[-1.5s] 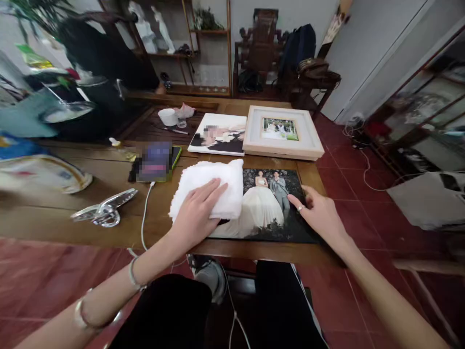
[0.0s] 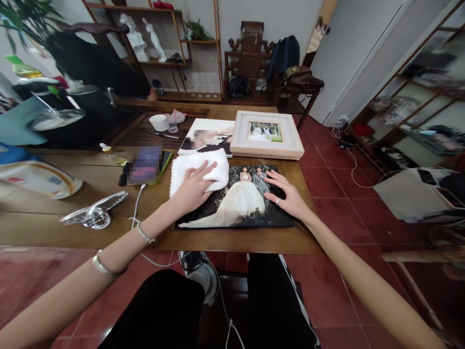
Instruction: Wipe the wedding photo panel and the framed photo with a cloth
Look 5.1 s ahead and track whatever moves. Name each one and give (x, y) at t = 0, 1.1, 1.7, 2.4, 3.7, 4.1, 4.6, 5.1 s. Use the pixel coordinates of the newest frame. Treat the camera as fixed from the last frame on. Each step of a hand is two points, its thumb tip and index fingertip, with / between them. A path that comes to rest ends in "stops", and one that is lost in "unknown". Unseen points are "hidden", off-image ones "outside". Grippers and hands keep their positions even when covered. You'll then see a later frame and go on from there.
white folded cloth: (199, 174) (197, 171) (204, 181) (212, 223) (200, 171) (206, 197) (199, 172) (227, 207)
left hand: (210, 188)/(216, 185) (199, 187)/(209, 188) (206, 199)/(217, 201) (209, 249)/(225, 251) (210, 188)/(215, 185) (213, 225)/(216, 227) (208, 189)/(212, 188) (232, 237)/(237, 234)

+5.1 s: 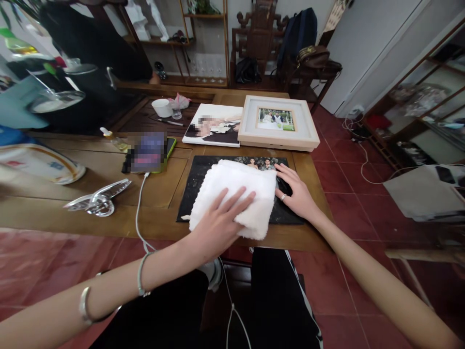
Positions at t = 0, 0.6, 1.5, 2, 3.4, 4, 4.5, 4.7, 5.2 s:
white folded cloth: (234, 199) (213, 170) (202, 199) (215, 173) (233, 189) (237, 162) (246, 205) (245, 167) (254, 218)
left hand: (239, 230)/(243, 227) (224, 190)/(230, 188) (204, 229)/(209, 232) (227, 192)/(230, 191) (242, 210)/(249, 208) (248, 183)/(254, 178) (262, 233)/(265, 226) (257, 191)/(263, 184) (275, 249)/(272, 239)
right hand: (270, 188)/(268, 171) (269, 188)/(268, 170) (275, 183)/(268, 171) (273, 184)/(268, 170) (275, 183)/(275, 170) (276, 183)/(272, 168) (279, 181)/(271, 167) stops

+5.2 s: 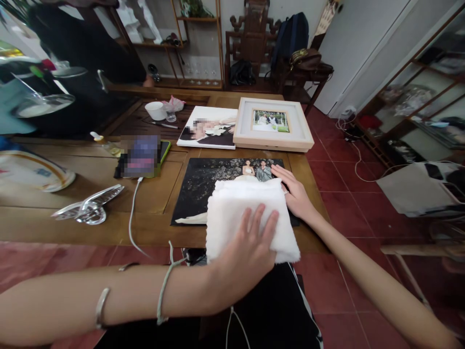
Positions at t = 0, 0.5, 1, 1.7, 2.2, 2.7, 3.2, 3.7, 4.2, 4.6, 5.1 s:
white folded cloth: (251, 221) (261, 191) (230, 175) (228, 159) (239, 184) (232, 169) (238, 225) (232, 167) (229, 183) stops
left hand: (272, 251)/(269, 241) (282, 219)/(280, 214) (243, 194)/(248, 189) (226, 173)/(229, 180) (250, 213)/(258, 209) (247, 187)/(254, 183) (247, 266)/(255, 260) (239, 189)/(249, 187) (235, 208)/(245, 205) (233, 209)/(242, 206) (232, 203)/(242, 202)
right hand: (276, 181)/(267, 169) (293, 171)/(281, 161) (272, 184)/(267, 171) (270, 188)/(266, 172) (274, 183)/(266, 169) stops

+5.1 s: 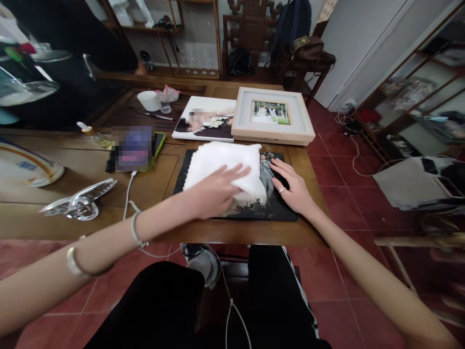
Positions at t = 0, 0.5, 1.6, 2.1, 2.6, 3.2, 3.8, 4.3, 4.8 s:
white folded cloth: (225, 174) (219, 190) (220, 201) (190, 193) (184, 158) (178, 214) (200, 164) (206, 188) (218, 190)
left hand: (230, 198)/(241, 197) (226, 223)/(239, 222) (225, 234)/(232, 237) (191, 224)/(194, 234) (191, 177)/(200, 180) (188, 245)/(187, 248) (211, 185)/(218, 184) (220, 217)/(224, 216) (233, 221)/(236, 217)

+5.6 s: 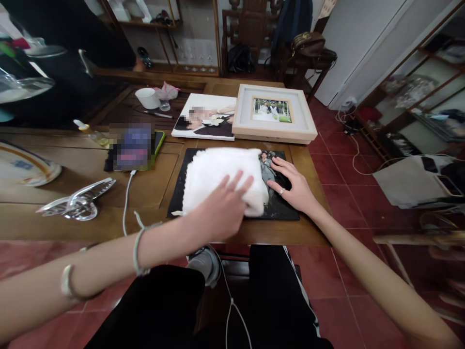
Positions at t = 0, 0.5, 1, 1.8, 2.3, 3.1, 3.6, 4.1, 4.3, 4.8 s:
white folded cloth: (225, 182) (225, 156) (244, 206) (255, 216) (247, 187) (263, 152) (221, 160) (242, 206) (242, 199) (235, 178)
left hand: (240, 213)/(242, 208) (243, 172)/(244, 171) (265, 241)/(264, 233) (285, 255)/(284, 239) (271, 211)/(273, 200) (273, 165)/(279, 170) (231, 177)/(239, 175) (265, 225)/(264, 218) (262, 226)/(266, 221) (247, 204)/(256, 201)
right hand: (268, 182)/(266, 165) (268, 182)/(266, 164) (276, 177)/(267, 162) (278, 174)/(267, 164) (279, 175)/(267, 163) (273, 178)/(269, 165) stops

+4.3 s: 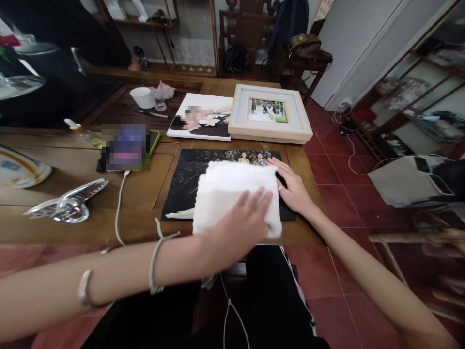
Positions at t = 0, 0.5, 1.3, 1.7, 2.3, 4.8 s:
white folded cloth: (238, 200) (231, 179) (222, 180) (221, 180) (211, 215) hidden
left hand: (258, 226)/(262, 221) (243, 205)/(252, 201) (240, 204)/(244, 201) (228, 205)/(239, 202) (220, 255)/(229, 251) unknown

